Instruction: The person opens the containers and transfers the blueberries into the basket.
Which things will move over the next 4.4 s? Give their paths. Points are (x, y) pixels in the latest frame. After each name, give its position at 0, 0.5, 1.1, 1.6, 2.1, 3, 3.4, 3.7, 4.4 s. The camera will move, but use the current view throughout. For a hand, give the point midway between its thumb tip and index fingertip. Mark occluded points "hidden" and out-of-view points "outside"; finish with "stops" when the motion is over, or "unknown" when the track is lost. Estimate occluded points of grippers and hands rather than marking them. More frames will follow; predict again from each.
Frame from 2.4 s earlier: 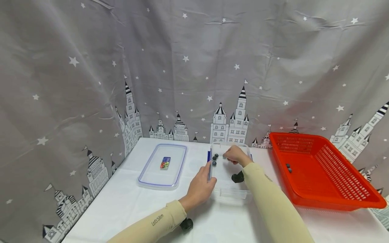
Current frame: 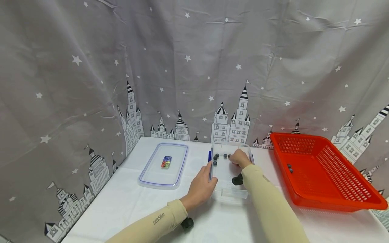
blueberry: hidden (228, 156) (227, 156) (227, 153) (228, 146) (252, 141) (269, 142) (281, 146) (290, 156)
right hand: (225, 160) (222, 159) (223, 159) (222, 154) (222, 147) (246, 143) (261, 143) (273, 147) (284, 158)

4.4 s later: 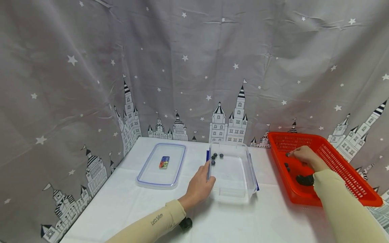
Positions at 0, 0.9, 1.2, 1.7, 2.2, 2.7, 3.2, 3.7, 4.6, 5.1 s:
blueberry: (213, 163) (213, 163) (213, 163) (213, 163) (213, 163) (213, 163) (213, 163) (213, 162) (214, 158) (226, 145)
right hand: (281, 157) (252, 143) (240, 145) (220, 148) (211, 152) (208, 158) (207, 163) (207, 163) (209, 157) (218, 144)

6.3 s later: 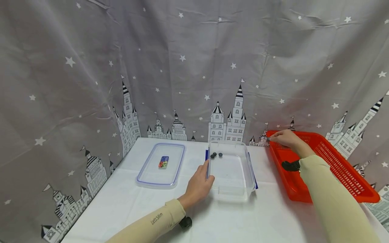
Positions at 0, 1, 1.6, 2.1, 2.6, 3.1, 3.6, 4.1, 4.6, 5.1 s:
blueberry: (269, 140) (285, 156) hidden hidden hidden (289, 166) stops
right hand: (262, 139) (278, 158) (270, 147) (253, 136) (234, 140) (223, 145) (217, 149) (215, 152) (216, 157) (214, 158)

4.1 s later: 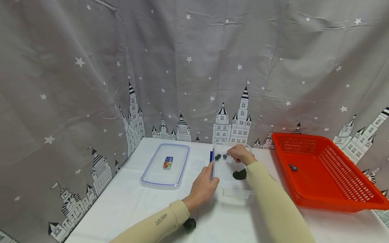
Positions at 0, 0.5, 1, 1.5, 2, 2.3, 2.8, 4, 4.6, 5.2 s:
blueberry: (225, 157) (225, 157) (225, 158) (225, 159) (225, 159) (227, 156) (236, 149) (281, 143) (293, 156) (292, 158)
right hand: (220, 154) (220, 158) (219, 160) (218, 159) (218, 159) (219, 157) (227, 149) (271, 144) (286, 158) (286, 158)

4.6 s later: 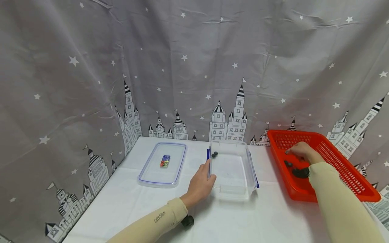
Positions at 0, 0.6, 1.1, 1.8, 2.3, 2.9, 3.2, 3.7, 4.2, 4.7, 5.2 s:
blueberry: (288, 153) (287, 154) hidden hidden (288, 161) stops
right hand: (281, 154) (281, 155) (265, 141) (239, 139) (221, 142) (213, 147) (212, 150) (210, 154) (209, 155) stops

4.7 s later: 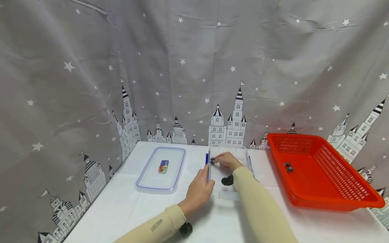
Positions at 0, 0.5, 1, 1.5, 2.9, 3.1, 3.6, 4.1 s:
blueberry: (213, 159) (212, 161) (214, 161) (216, 156) (268, 140) (276, 143) (289, 154) (291, 164)
right hand: (207, 160) (206, 160) (207, 160) (209, 156) (259, 140) (267, 143) (285, 155) (287, 164)

